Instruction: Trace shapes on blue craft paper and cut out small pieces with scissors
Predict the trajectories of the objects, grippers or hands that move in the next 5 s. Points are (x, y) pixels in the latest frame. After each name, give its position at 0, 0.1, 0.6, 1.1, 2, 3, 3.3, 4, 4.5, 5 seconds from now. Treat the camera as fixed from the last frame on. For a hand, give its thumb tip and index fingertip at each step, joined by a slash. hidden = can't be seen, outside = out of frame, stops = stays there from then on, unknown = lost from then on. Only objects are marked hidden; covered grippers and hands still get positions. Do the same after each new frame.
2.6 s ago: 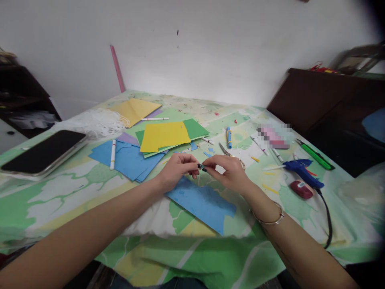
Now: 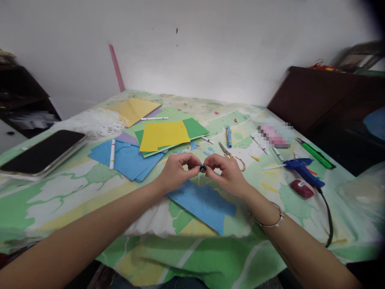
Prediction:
small blue paper piece: (202, 167) (202, 167) (204, 163) (202, 169) (203, 164) (200, 162) (200, 160) (196, 154) (192, 149) (192, 150)
gold-handled scissors: (230, 156) (230, 156) (230, 156) (230, 156) (230, 156) (230, 156) (230, 156) (228, 156) (225, 156) (208, 170)
left hand: (200, 168)/(200, 169) (201, 168)/(201, 168) (201, 164)/(203, 164) (202, 168)/(202, 169) (204, 168)/(204, 164) (202, 164)/(203, 158) (202, 165)/(203, 156) (197, 156)/(197, 156) (193, 153)/(192, 152) (194, 153)/(190, 153)
right hand: (207, 169)/(206, 169) (207, 169)/(206, 170) (208, 160)/(206, 168) (203, 168)/(202, 175) (206, 167)/(205, 174) (203, 162)/(202, 169) (205, 161)/(203, 168) (230, 159)/(231, 156) (223, 161)/(222, 153) (205, 172)/(211, 178)

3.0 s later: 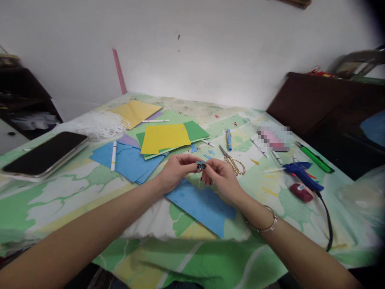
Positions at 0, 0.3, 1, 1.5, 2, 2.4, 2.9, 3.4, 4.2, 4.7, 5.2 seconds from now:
small blue paper piece: (201, 165) (201, 163) (197, 156) (192, 152) (193, 153) (194, 155) (194, 155) (194, 156) (194, 156) (192, 157) (191, 157)
gold-handled scissors: (230, 159) (230, 159) (228, 159) (225, 159) (207, 172) stops
left hand: (202, 167)/(203, 161) (203, 168)/(204, 159) (198, 159)/(197, 159) (194, 156)/(193, 155) (195, 156)/(191, 156) (196, 158)/(192, 158) (197, 158)/(192, 158) (197, 158)/(193, 158) (195, 160)/(193, 157) stops
right hand: (204, 165)/(202, 172) (205, 164)/(204, 170) (230, 162)/(231, 159) (223, 164)/(223, 156) (205, 175)/(211, 181) (205, 175)/(209, 180) (204, 174)/(209, 180) (206, 174)/(210, 180) (209, 175)/(214, 181) (210, 176)/(216, 182) (209, 176)/(216, 183)

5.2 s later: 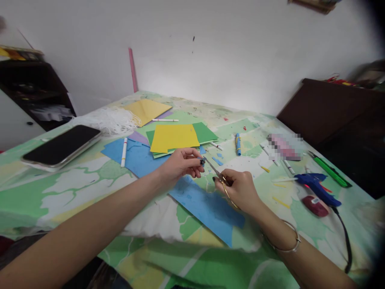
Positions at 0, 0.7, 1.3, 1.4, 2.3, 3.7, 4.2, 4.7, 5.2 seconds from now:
left hand: (205, 162)/(202, 161) (203, 163)/(201, 162) (198, 165)/(199, 164) (197, 166)/(199, 165) (195, 168)/(198, 169) (205, 165)/(202, 167) (208, 165)/(205, 166) (207, 168)/(205, 169) (206, 168)/(205, 170)

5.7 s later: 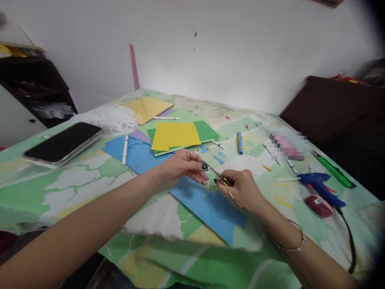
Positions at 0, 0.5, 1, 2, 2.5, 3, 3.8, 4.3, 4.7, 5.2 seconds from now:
small blue paper piece: (205, 165) (204, 167) (204, 169) (202, 169) (201, 169) (199, 169) (198, 172) stops
left hand: (208, 168)/(206, 169) (207, 170)/(203, 170) (203, 173)/(202, 172) (202, 173)/(201, 171) (201, 172)/(200, 170) (198, 171)/(199, 169) (195, 173)/(199, 173) (194, 175)/(199, 175) stops

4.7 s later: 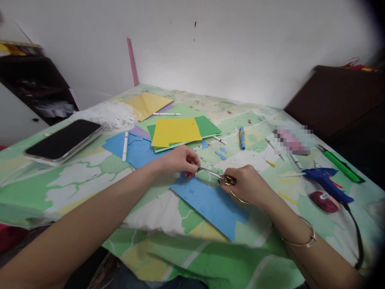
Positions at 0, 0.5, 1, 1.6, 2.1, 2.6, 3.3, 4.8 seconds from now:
small blue paper piece: (199, 169) (198, 170) (199, 169) (204, 156) (206, 157) (207, 157) (205, 160) (203, 160)
gold-handled scissors: (224, 178) (225, 176) (225, 173) (222, 171) (220, 171) (220, 171) (222, 173) (228, 169)
left hand: (194, 171)/(199, 171) (194, 172)/(199, 172) (195, 171)/(199, 170) (207, 159)/(205, 157) (210, 159)/(211, 160) (211, 159)/(212, 160) (208, 163)/(207, 161) (203, 163)/(204, 161)

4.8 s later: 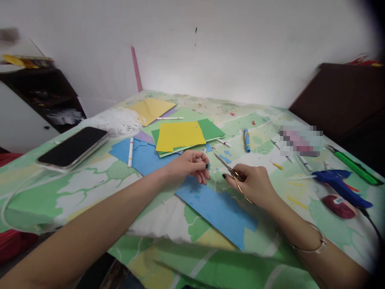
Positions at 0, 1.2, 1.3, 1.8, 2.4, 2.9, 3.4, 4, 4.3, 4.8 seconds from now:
small blue paper piece: (208, 165) (213, 147) (213, 147) (212, 144) (211, 143) (210, 143) (209, 144) (209, 146) stops
gold-handled scissors: (233, 173) (222, 141) (222, 141) (224, 146) (221, 156) stops
left hand: (208, 167)/(209, 165) (217, 147)/(213, 148) (216, 148)/(213, 148) (216, 146)/(211, 149) (213, 143)/(210, 145) (212, 144)/(210, 146) (212, 144)/(209, 145) (211, 147)/(209, 148) stops
right hand: (227, 176)/(238, 182) (216, 147)/(217, 148) (217, 148)/(218, 148) (219, 150)/(224, 153) (221, 159)/(224, 161) (220, 159)/(223, 161) (219, 159)/(224, 160) stops

